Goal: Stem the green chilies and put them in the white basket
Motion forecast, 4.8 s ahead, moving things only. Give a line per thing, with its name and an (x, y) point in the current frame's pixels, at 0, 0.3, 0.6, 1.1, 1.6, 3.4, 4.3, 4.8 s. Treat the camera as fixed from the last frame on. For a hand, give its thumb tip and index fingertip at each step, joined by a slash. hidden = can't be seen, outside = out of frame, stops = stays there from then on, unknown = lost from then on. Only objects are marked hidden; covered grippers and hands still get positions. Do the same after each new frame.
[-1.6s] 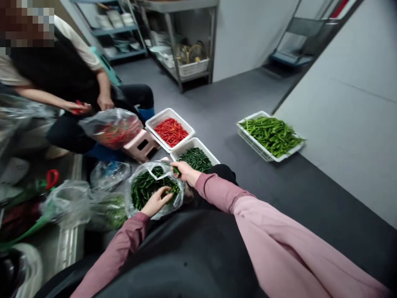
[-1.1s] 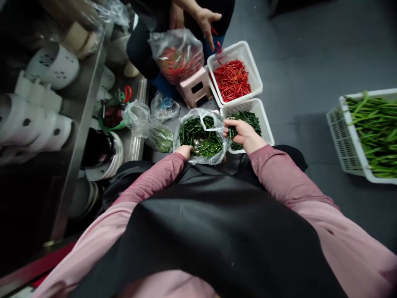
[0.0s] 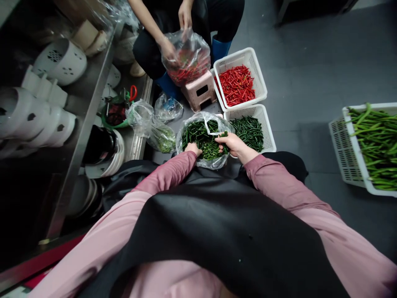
left hand: (202, 152)/(197, 148) (201, 152)/(199, 150) (203, 147)/(201, 149) (208, 147)/(205, 148) (204, 149)/(201, 148) (211, 144)/(210, 150) unknown
right hand: (213, 140)/(220, 138) (211, 142)/(216, 139) (207, 144)/(212, 143) (208, 140)/(213, 140) (205, 141)/(211, 143) (215, 135)/(216, 133) (222, 130)/(220, 131) (215, 139)/(214, 141)

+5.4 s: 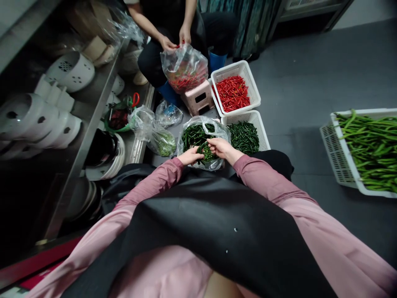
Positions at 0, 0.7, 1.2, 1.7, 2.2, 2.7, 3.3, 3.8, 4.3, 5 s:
handful of green chilies: (210, 147) (211, 144) (217, 136) (220, 141) (214, 147) (208, 147) (209, 148) (210, 140) (215, 145) (211, 148)
left hand: (204, 157)/(205, 154) (210, 153)/(208, 153) (216, 148)/(214, 150) (206, 140)/(206, 142) (200, 143)/(202, 144) (200, 143)/(201, 147) (208, 144)/(207, 149) (208, 150)/(204, 153) (198, 144)/(204, 146) (205, 144)/(206, 143)
right hand: (205, 139)/(210, 144) (205, 141)/(206, 146) (217, 128)/(215, 134) (220, 128)/(218, 135) (209, 142)/(212, 142) (202, 149)/(204, 148) (204, 144)/(206, 145) (206, 144)/(204, 143) (210, 142)/(211, 144) (202, 149)/(207, 153)

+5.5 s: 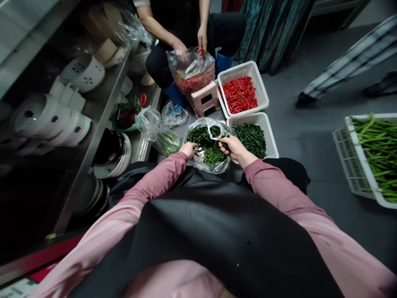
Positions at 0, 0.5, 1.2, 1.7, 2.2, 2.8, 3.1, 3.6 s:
handful of green chilies: (225, 146) (224, 148) (218, 150) (218, 143) (215, 148) (219, 140) (225, 146) (223, 151)
left hand: (197, 150)/(198, 148) (204, 154)/(203, 151) (208, 152)/(208, 150) (206, 145)/(205, 150) (210, 136)/(211, 142) (212, 149)/(211, 156) (199, 150)/(198, 151) unknown
right hand: (219, 140)/(219, 138) (216, 144)/(220, 145) (209, 143)/(213, 146) (211, 143)/(214, 144) (206, 149)/(210, 149) (212, 143)/(217, 144) (218, 139)/(220, 141) (216, 144)/(215, 145)

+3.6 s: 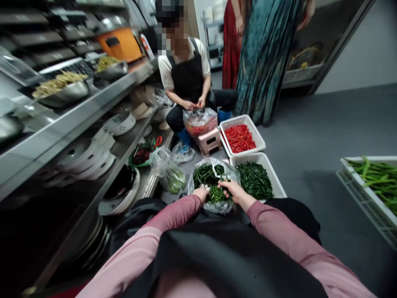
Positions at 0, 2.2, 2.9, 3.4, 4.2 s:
handful of green chilies: (226, 189) (225, 190) (223, 181) (220, 182) (223, 185)

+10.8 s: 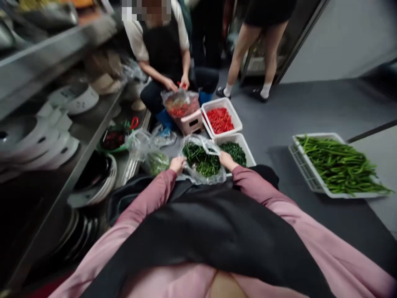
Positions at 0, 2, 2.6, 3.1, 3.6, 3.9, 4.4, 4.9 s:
right hand: (219, 156)/(218, 156) (191, 180)/(193, 180) (189, 179)/(189, 180) (191, 179)/(191, 179) (202, 173)/(196, 172) (206, 167)/(203, 162) (203, 166)/(203, 163) (202, 163)/(200, 162)

